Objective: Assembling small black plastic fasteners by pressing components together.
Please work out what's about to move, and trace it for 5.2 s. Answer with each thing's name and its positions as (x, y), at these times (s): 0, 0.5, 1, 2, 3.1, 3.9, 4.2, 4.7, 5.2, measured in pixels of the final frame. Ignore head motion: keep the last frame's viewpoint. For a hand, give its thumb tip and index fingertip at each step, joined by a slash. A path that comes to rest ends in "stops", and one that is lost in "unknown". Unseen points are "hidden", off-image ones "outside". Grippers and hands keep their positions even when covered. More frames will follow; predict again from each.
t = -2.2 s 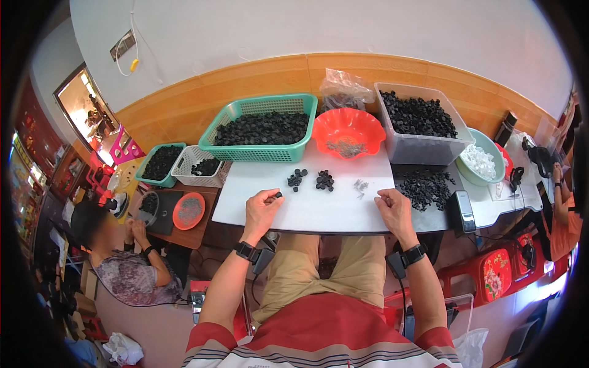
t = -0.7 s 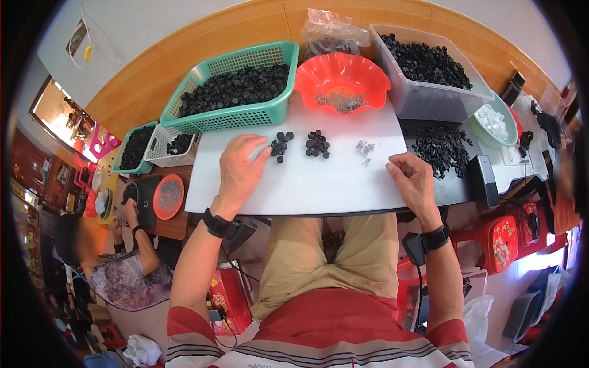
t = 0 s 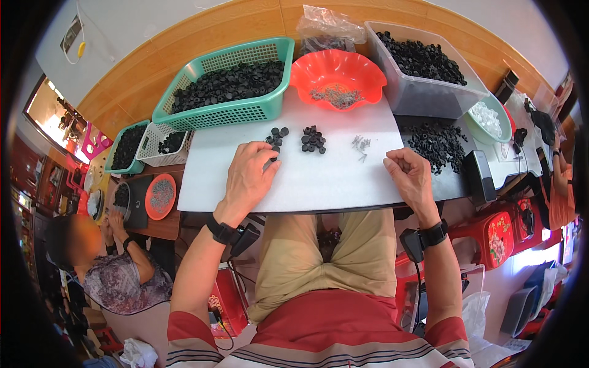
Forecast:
round black plastic cap: hidden (272, 165) (279, 172) hidden (279, 171) (279, 171) (280, 172) (282, 172) (316, 194)
thin metal pin: hidden hidden hidden (354, 164) (347, 180) (359, 179) (361, 179) (349, 186) (328, 195)
left hand: (275, 165)/(274, 154) (275, 168)/(276, 160) (278, 175)/(281, 166) (300, 180)/(297, 165) (340, 185)/(344, 180) (335, 173)/(336, 168) (295, 177)/(295, 167) (282, 177)/(281, 170) (315, 201)/(312, 187)
right hand: (387, 163)/(389, 159) (384, 163)/(386, 159) (371, 158)/(374, 153) (359, 166)/(365, 160) (350, 183)/(348, 177) (360, 181)/(360, 176) (361, 185)/(362, 180) (349, 192)/(352, 188) (332, 202)/(333, 198)

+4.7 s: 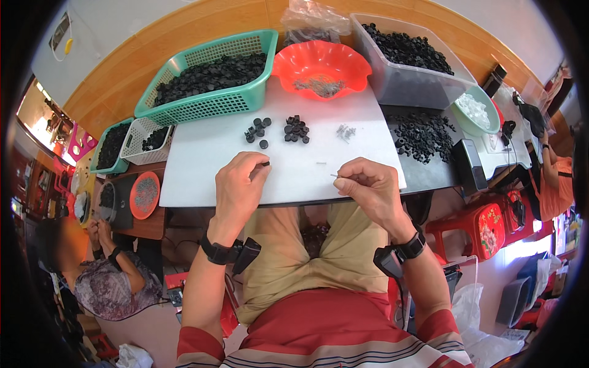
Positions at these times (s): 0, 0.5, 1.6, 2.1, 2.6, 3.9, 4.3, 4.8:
round black plastic cap: (265, 164) (300, 184) (310, 197) (310, 200) (304, 199) (297, 191) (298, 192) (301, 188)
thin metal pin: (335, 176) (313, 185) (316, 199) hidden hidden hidden hidden hidden
left hand: (266, 169)/(264, 162) (300, 192)/(296, 178) (308, 205)/(309, 187) (309, 206)/(309, 192) (304, 206)/(306, 192) (288, 194)/(290, 181) (288, 194)/(293, 182) (288, 189)/(294, 179)
right hand: (335, 182)/(338, 178) (317, 192)/(318, 189) (321, 205)/(324, 199) (323, 205)/(319, 196) (327, 164)/(325, 160) (305, 198)/(299, 184) (304, 199)/(298, 184) (302, 196)/(303, 181)

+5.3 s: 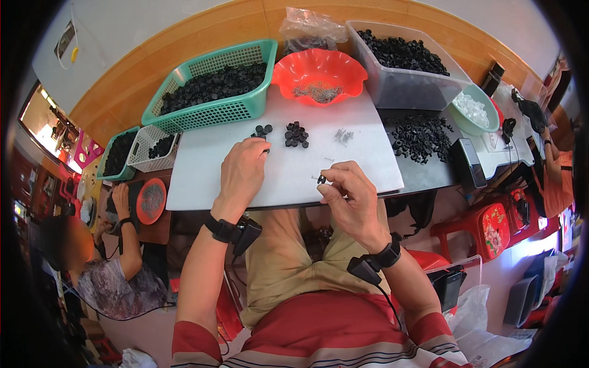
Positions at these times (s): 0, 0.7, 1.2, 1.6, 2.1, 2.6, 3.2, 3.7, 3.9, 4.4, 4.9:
round black plastic cap: (322, 179) (317, 181) (309, 187) (304, 189) (302, 190) (303, 193) (304, 195) (306, 198) (308, 198) (311, 202) (311, 202)
round black plastic cap: (266, 150) (286, 171) (288, 181) (292, 187) (293, 188) (298, 192) (301, 194) (303, 197) (306, 197) (310, 201) (310, 202)
thin metal pin: (315, 178) (311, 180) (303, 186) (298, 189) hidden hidden hidden hidden hidden hidden hidden
left hand: (263, 154)/(266, 145) (284, 175)/(287, 164) (281, 185)/(287, 172) (280, 189)/(289, 178) (280, 188)/(291, 180) (287, 190)/(297, 184) (292, 194)/(301, 185) (296, 198)/(302, 185) (299, 201)/(305, 190) (304, 204)/(310, 194) (303, 205)/(308, 194)
right hand: (319, 189)/(322, 175) (315, 190)/(318, 177) (307, 197)/(310, 183) (304, 199)/(305, 183) (304, 197)/(305, 184) (306, 202)/(304, 187) (308, 202)/(307, 188) (316, 207)/(307, 190) (317, 206)/(310, 190) (316, 209)/(314, 198) (315, 210)/(316, 195)

